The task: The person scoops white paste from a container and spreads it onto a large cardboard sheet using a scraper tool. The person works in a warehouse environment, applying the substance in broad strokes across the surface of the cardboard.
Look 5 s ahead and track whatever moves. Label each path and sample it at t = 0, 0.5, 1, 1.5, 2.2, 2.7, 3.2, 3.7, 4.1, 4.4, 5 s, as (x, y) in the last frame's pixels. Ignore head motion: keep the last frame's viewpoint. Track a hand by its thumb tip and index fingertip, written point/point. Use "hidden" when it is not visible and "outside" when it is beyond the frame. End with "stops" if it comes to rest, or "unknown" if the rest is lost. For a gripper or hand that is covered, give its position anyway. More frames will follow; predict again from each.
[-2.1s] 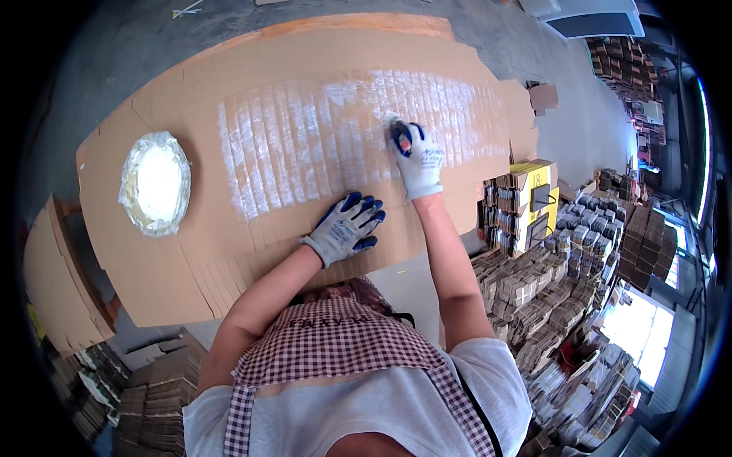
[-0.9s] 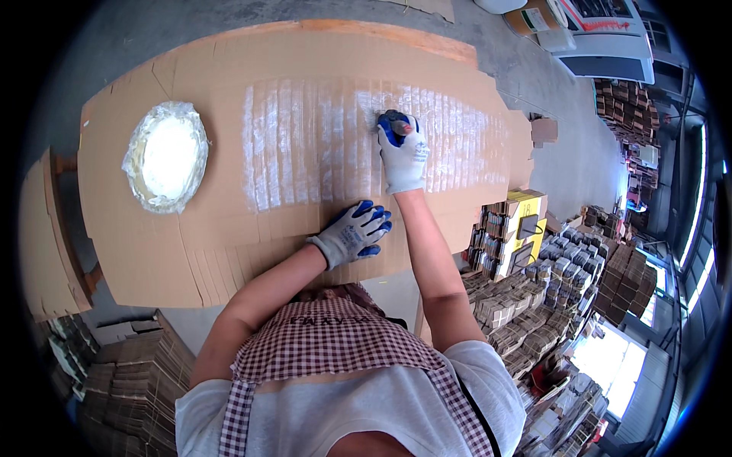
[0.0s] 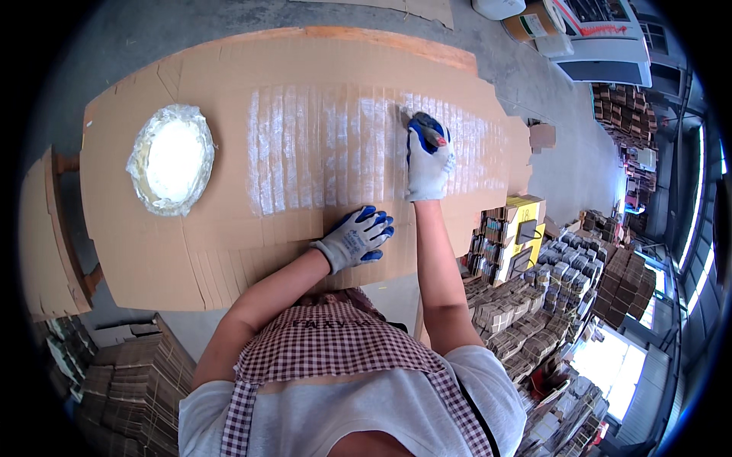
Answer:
paste brush with red-tipped handle: (423, 127) (389, 123) (420, 107) (500, 233) (451, 212) (514, 237) (497, 195) (504, 190) (509, 172) (505, 148) (500, 118)
right hand: (406, 133)/(418, 120) (387, 129)/(398, 109) (418, 114)/(426, 101) (497, 238)/(503, 233) (449, 221)/(458, 213) (516, 240)/(519, 235) (494, 199)/(503, 196) (498, 191)/(507, 188) (501, 173)/(510, 170) (497, 150)/(504, 146) (494, 117)/(503, 116)

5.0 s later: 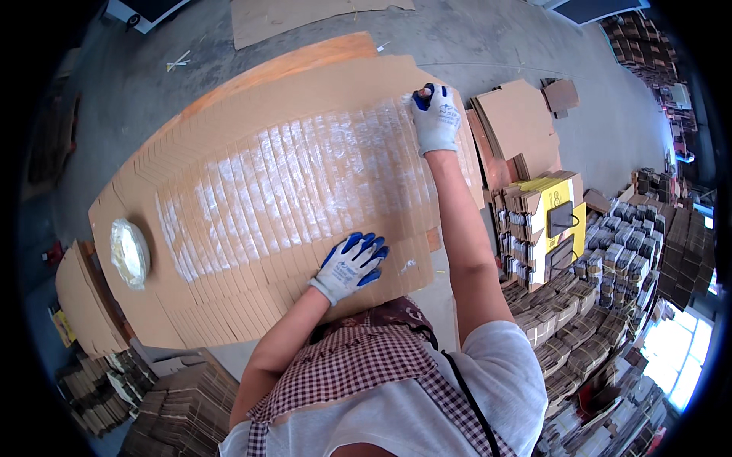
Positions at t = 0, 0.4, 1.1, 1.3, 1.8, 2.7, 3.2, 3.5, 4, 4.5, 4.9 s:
paste brush with red-tipped handle: (421, 95) (385, 98) (420, 107) (457, 104) (437, 97) (450, 170) (461, 195) (451, 201) (422, 212) (403, 222) (387, 175)
right hand: (411, 97)/(426, 90) (373, 103)/(390, 93) (416, 112)/(429, 104) (444, 105)/(458, 101) (437, 95)/(452, 91) (452, 166)/(461, 163) (452, 200)/(464, 189) (444, 207)/(456, 192) (411, 224)/(424, 206) (407, 229)/(414, 211) (412, 184)/(412, 165)

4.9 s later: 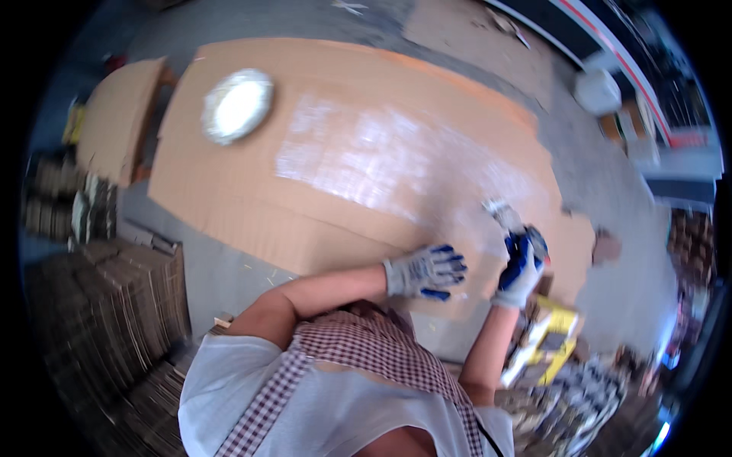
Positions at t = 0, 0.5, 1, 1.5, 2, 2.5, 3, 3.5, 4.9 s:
plastic-lined bowl of white paste: (238, 106) (238, 106) (243, 103) (134, 207) (102, 254) (76, 228) (62, 207) (58, 176) (75, 91)
paste brush with red-tipped handle: (514, 226) (349, 110) (304, 72) (168, 156) (112, 193) (77, 179) (66, 168) (62, 163) (77, 90)
left hand: (443, 295)/(459, 276) (219, 128)/(216, 130) (231, 98)/(248, 95) (134, 215)/(144, 197) (104, 270)/(108, 259) (77, 248)/(81, 240) (63, 220)/(66, 215) (58, 185)/(61, 181) (78, 95)/(79, 89)
right hand: (527, 243)/(532, 231) (371, 113)/(368, 103) (316, 64)/(318, 57) (168, 142)/(170, 137) (110, 174)/(110, 177) (77, 169)/(77, 171) (65, 162)/(66, 161) (62, 161)/(63, 158) (76, 92)/(78, 88)

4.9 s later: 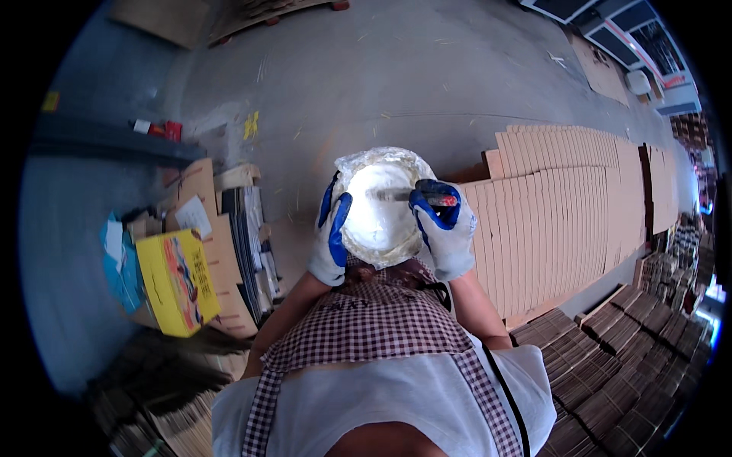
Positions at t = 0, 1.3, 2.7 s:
plastic-lined bowl of white paste: (383, 207) (532, 92) (622, 203)
paste brush with red-tipped handle: (416, 198) (528, 121) (573, 195)
left hand: (356, 220)/(353, 192) (531, 75)/(543, 78) (633, 197)/(629, 208)
right hand: (411, 205)/(424, 187) (540, 137)/(538, 138) (561, 196)/(569, 187)

